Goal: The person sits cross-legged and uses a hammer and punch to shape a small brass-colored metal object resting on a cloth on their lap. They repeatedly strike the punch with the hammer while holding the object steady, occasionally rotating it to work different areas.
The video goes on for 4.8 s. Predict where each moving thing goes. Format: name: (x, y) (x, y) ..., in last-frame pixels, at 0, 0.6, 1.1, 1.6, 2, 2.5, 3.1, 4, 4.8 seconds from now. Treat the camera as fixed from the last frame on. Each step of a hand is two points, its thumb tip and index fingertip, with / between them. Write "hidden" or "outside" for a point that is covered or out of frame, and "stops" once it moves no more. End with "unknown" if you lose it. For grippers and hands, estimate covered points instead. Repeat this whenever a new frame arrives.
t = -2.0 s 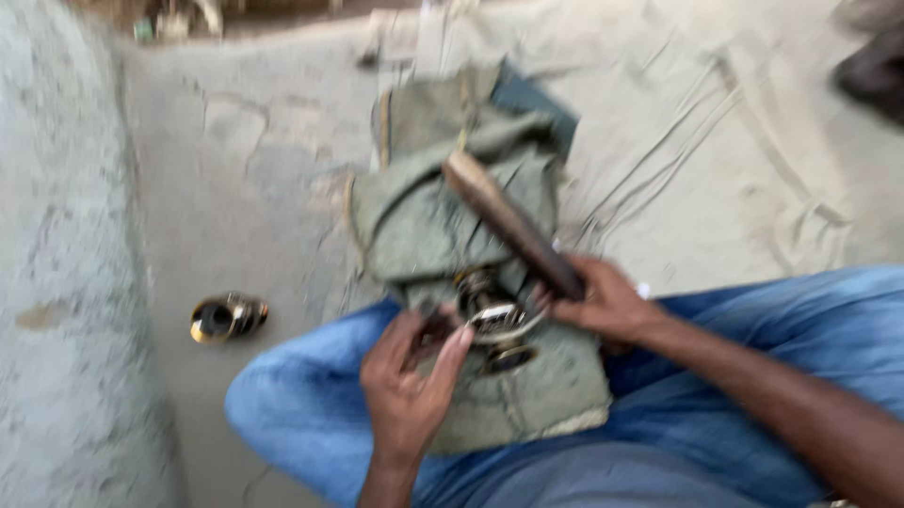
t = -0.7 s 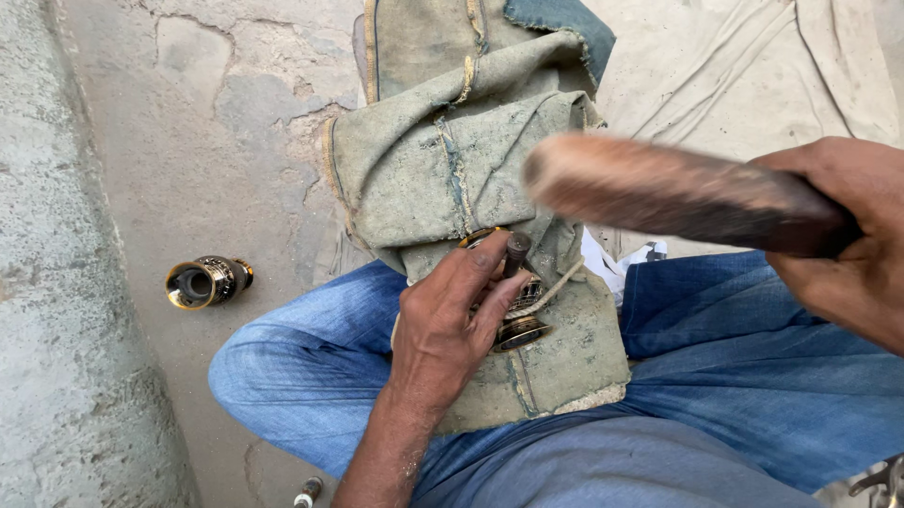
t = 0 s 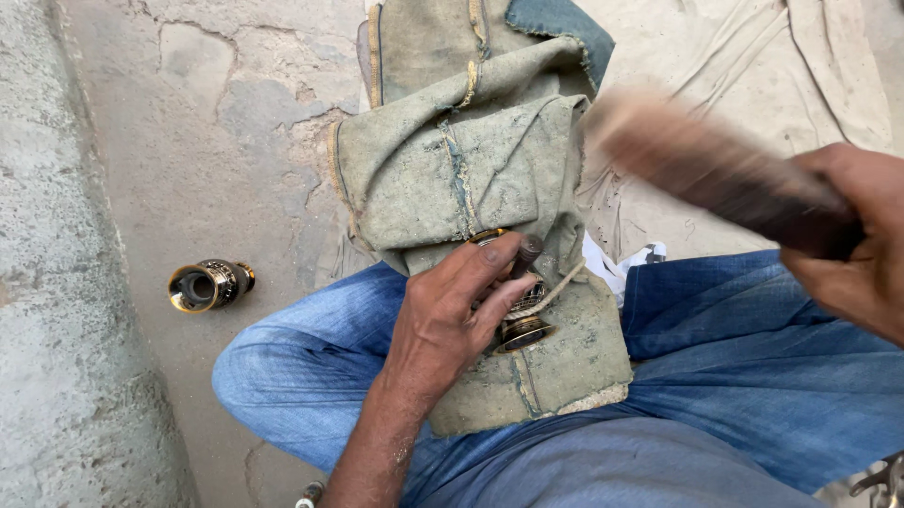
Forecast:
wooden mallet stick: (749, 190) (756, 187) (767, 202) (706, 237) (717, 238) (593, 211) (633, 218) (728, 198) (708, 241)
dark metal punch: (523, 260) (527, 262) (532, 263) (534, 265) (537, 264) (474, 285) (490, 267) (567, 235) (568, 237)
small engraved black and brass vase: (516, 295) (513, 296) (513, 297) (512, 296) (512, 297) (509, 291) (517, 290) (545, 298) (532, 301)
left hand: (530, 289)/(517, 235) (531, 290)/(525, 239) (530, 292)/(529, 238) (529, 293)/(533, 241) (529, 293)/(537, 245) (483, 304)/(471, 258) (509, 295)/(486, 254) (568, 265)/(562, 216) (566, 271)/(566, 218)
right hand: (773, 224)/(758, 186) (771, 238)/(765, 202) (763, 241)/(763, 215) (763, 246)/(763, 206) (773, 258)/(766, 211) (618, 298)/(594, 248) (628, 311)/(625, 260) (753, 302)/(750, 244) (733, 312)/(748, 267)

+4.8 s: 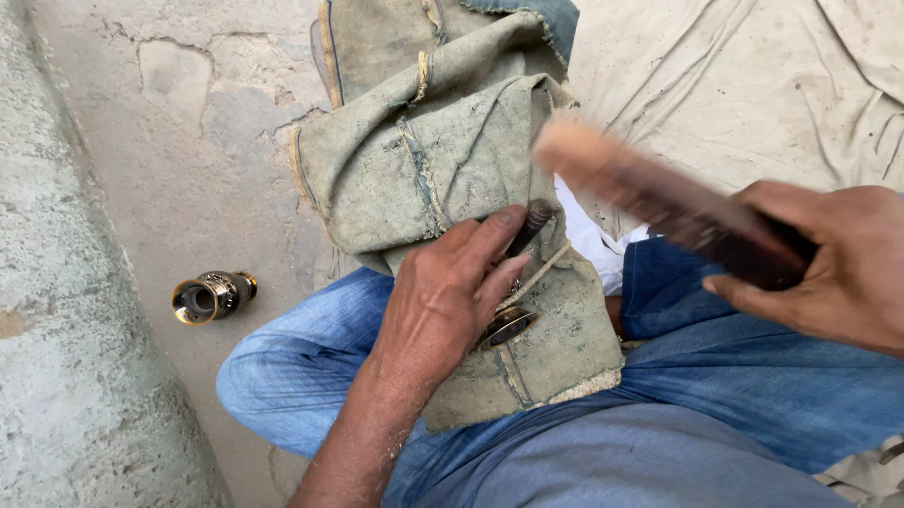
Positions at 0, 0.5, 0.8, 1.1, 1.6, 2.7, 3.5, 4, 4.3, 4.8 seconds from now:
wooden mallet stick: (692, 216) (746, 190) (729, 225) (726, 221) (755, 214) (655, 239) (683, 214) (672, 223) (725, 167) (682, 241)
dark metal punch: (527, 230) (531, 233) (531, 234) (529, 235) (532, 237) (468, 244) (486, 245) (491, 246) stops
small engraved black and brass vase: (494, 299) (490, 299) (490, 299) (486, 297) (487, 298) (485, 295) (479, 300) stops
left hand: (527, 265)/(523, 211) (528, 269)/(527, 215) (526, 269)/(527, 213) (522, 271)/(529, 214) (524, 271)/(532, 217) (491, 270)/(461, 229) (495, 275)/(473, 225) (497, 276)/(480, 224) (497, 278)/(485, 227) (496, 281)/(490, 225)
right hand: (721, 289)/(735, 240) (720, 301)/(737, 259) (719, 302)/(734, 259) (718, 311)/(737, 264) (715, 312)/(728, 266) (676, 316)/(683, 268) (729, 275)/(725, 223) (724, 277)/(733, 230) (733, 287)/(733, 244) (719, 294)/(729, 252)

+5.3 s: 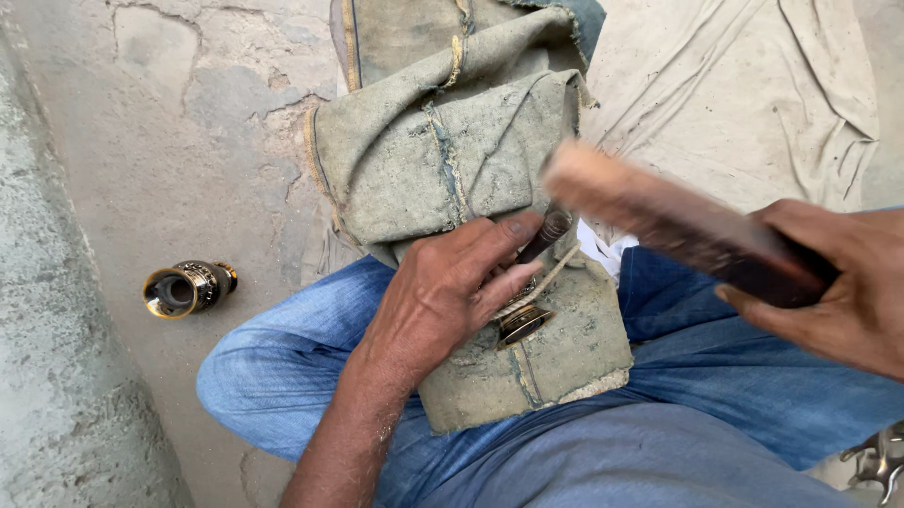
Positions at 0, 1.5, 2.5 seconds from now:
wooden mallet stick: (709, 236) (654, 261) (678, 216)
dark metal punch: (542, 238) (489, 237) (501, 249)
left hand: (534, 276)/(535, 218) (512, 271)/(486, 221) (515, 279)/(495, 231)
right hand: (739, 298)/(758, 254) (699, 309)/(705, 267) (753, 267)/(752, 217)

